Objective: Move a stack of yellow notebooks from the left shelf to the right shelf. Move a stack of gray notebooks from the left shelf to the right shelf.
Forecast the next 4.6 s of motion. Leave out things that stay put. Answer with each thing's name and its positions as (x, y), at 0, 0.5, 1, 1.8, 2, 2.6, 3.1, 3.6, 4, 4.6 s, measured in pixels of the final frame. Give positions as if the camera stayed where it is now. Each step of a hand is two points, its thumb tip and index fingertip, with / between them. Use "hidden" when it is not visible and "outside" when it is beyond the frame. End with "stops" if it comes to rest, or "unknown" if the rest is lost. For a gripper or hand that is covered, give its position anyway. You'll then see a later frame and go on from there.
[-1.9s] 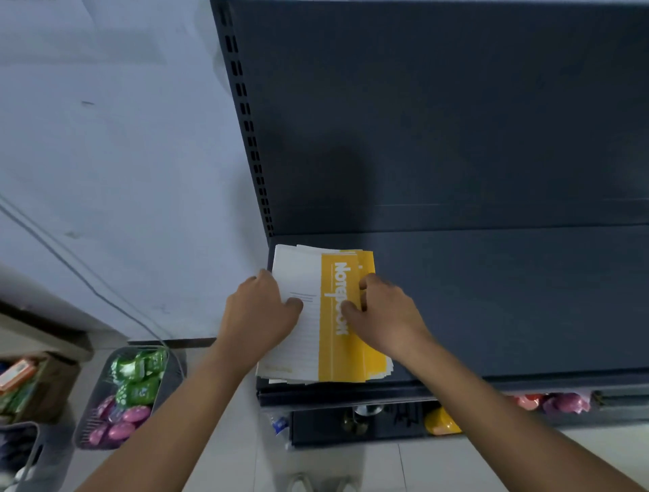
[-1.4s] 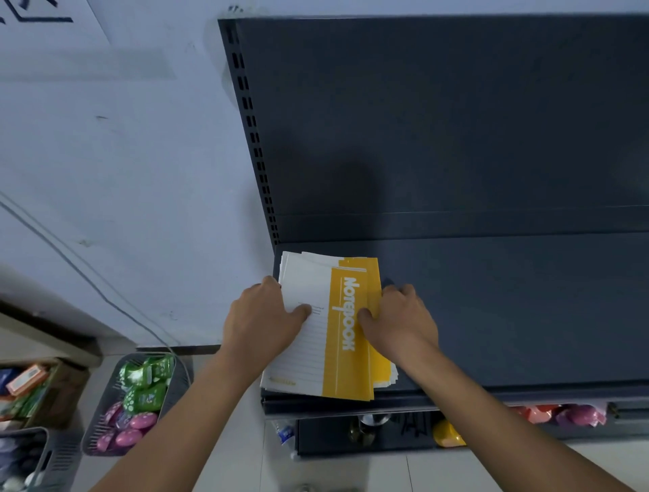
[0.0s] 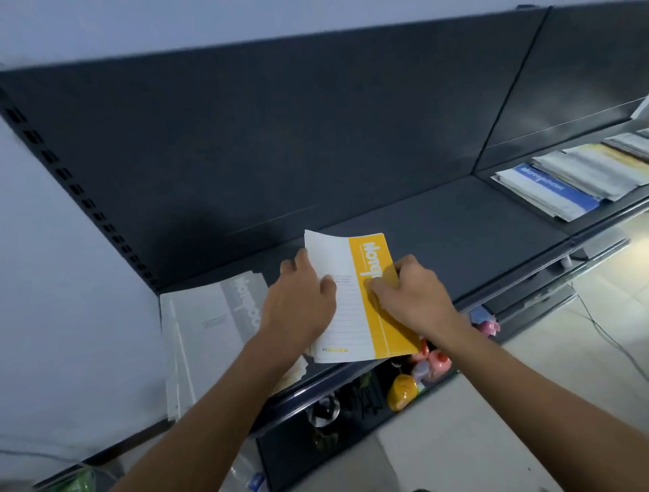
stack of yellow and white notebooks: (355, 298) (526, 257) (610, 219) outside outside outside (633, 151) (632, 159) (625, 155) (625, 155)
left hand: (325, 270)/(305, 251) (499, 232)/(480, 212) (585, 195)/(566, 178) outside outside outside/(632, 133) (621, 148)/(607, 139) (622, 156)/(607, 150) (630, 154)/(613, 151) (609, 187)/(587, 186)
right hand: (373, 276)/(393, 275) (545, 241)/(560, 240) (626, 211)/(641, 208) outside outside outside (638, 142)/(632, 142) (636, 151)/(627, 147) (639, 140)/(625, 136) (609, 177)/(588, 175)

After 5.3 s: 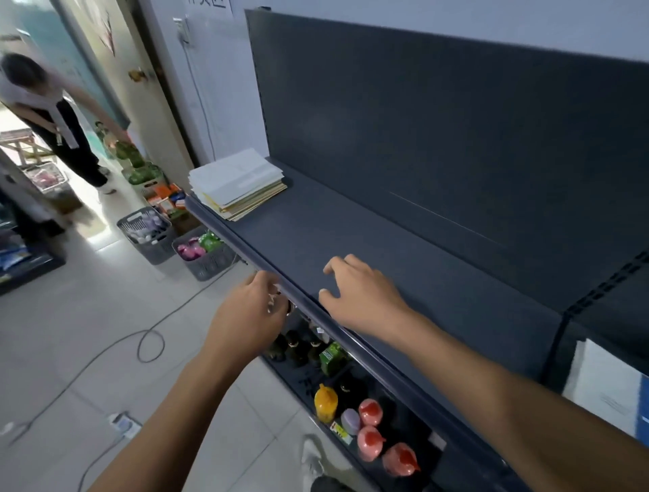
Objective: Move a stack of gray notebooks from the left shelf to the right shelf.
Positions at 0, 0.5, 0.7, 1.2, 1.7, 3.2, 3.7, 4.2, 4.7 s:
stack of gray and white notebooks: (235, 175) (235, 175) (235, 175) (235, 175) (233, 178) (222, 182) (220, 167) (249, 178) (294, 234)
left hand: (282, 290)/(279, 281) (199, 220)/(202, 214) (172, 202)/(178, 198) (176, 174)/(183, 173) (219, 158)/(221, 151) (224, 159)/(219, 154) (218, 135)/(220, 135) (249, 153)/(263, 140) (300, 203)/(320, 185)
right hand: (323, 284)/(326, 270) (239, 216)/(246, 208) (222, 198)/(231, 194) (216, 190)/(233, 187) (242, 180)/(261, 189) (233, 178)/(250, 181) (237, 168)/(259, 174) (256, 168)/(275, 175) (306, 231)/(316, 242)

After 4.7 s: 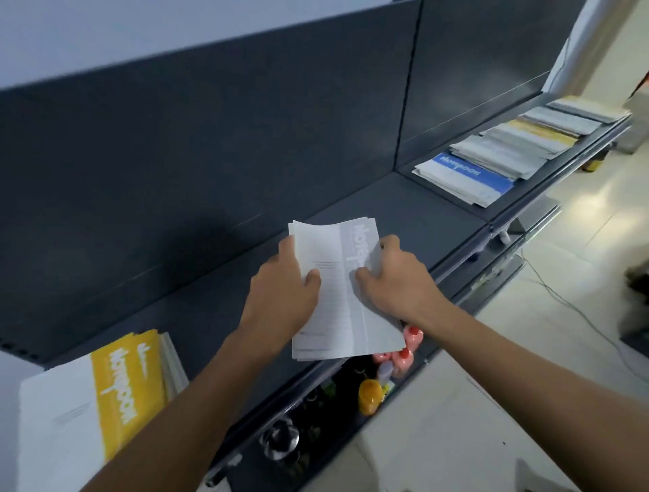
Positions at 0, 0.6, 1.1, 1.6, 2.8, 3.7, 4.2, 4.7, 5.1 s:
stack of gray and white notebooks: (342, 289) (498, 227) (566, 184) (619, 154) (581, 117) (552, 126) (551, 130) (544, 125) (544, 125)
left hand: (314, 265)/(295, 237) (483, 193)/(470, 178) (556, 150)/(542, 134) (615, 124)/(600, 110) (580, 101)/(571, 95) (554, 109)/(548, 103) (555, 114)/(544, 109) (564, 110)/(551, 107) (560, 108)/(549, 105)
right hand: (360, 265)/(379, 256) (538, 204)/(541, 200) (598, 165)/(612, 159) outside (602, 99)/(594, 93) (570, 108)/(560, 100) (574, 113)/(560, 100) (571, 106)/(559, 98) (564, 105)/(548, 101)

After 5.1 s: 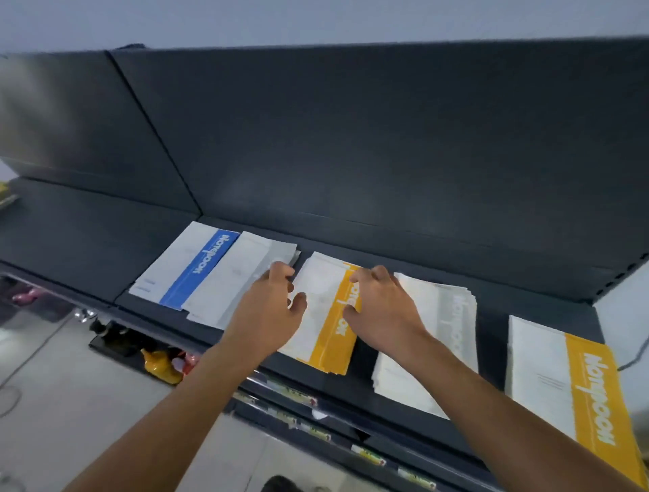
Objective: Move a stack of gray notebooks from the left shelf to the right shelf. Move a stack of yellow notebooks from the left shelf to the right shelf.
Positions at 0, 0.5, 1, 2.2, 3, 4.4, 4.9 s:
left hand: (303, 291)/(292, 270) (94, 286)/(89, 277) outside outside outside outside outside
right hand: (350, 301)/(354, 276) (130, 285)/(132, 265) outside outside outside outside outside

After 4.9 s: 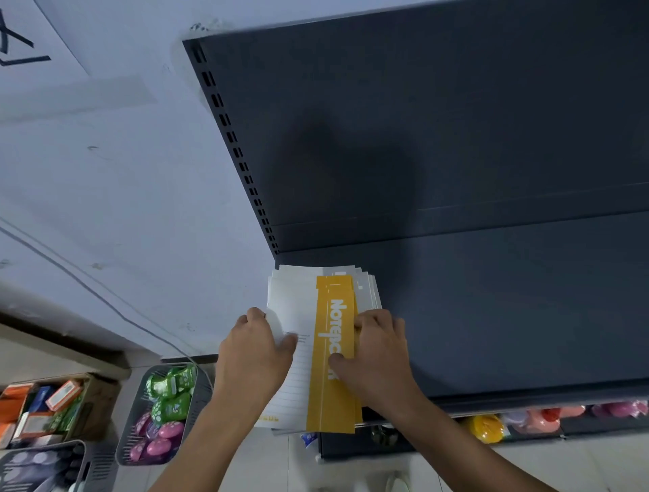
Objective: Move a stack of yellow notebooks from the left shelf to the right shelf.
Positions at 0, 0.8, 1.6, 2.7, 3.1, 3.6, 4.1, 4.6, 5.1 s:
stack of yellow and white notebooks: (309, 357) (321, 321) (590, 347) outside outside outside outside outside outside
left hand: (294, 326)/(265, 322) (293, 287)/(285, 269) (580, 311)/(545, 255) outside outside outside outside outside outside
right hand: (332, 349)/(349, 317) (337, 297)/(354, 281) (618, 338)/outside outside outside outside outside outside outside

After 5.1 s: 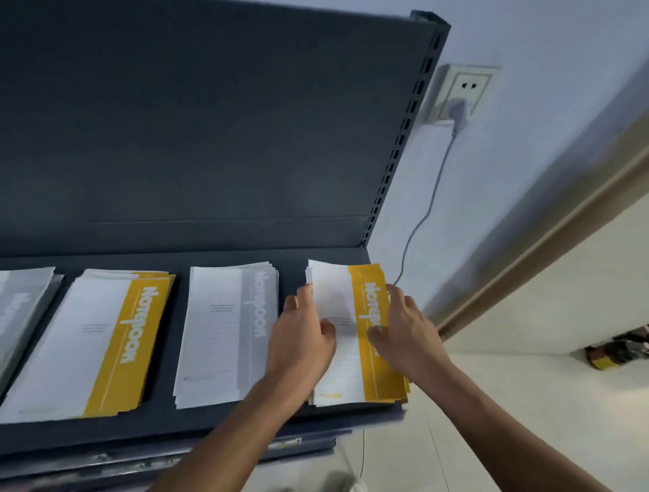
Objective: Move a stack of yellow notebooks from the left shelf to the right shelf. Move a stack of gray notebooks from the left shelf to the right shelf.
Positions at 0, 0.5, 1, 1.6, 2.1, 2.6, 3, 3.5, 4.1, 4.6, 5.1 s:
stack of yellow and white notebooks: (353, 333) (353, 330) (342, 320) (342, 320) hidden hidden hidden hidden hidden hidden hidden
left hand: (324, 316)/(313, 283) (329, 314)/(310, 287) (306, 304)/(290, 281) outside outside unknown
right hand: (375, 324)/(384, 289) (364, 315)/(373, 294) (352, 299)/(360, 282) (8, 377)/(16, 328) outside outside unknown

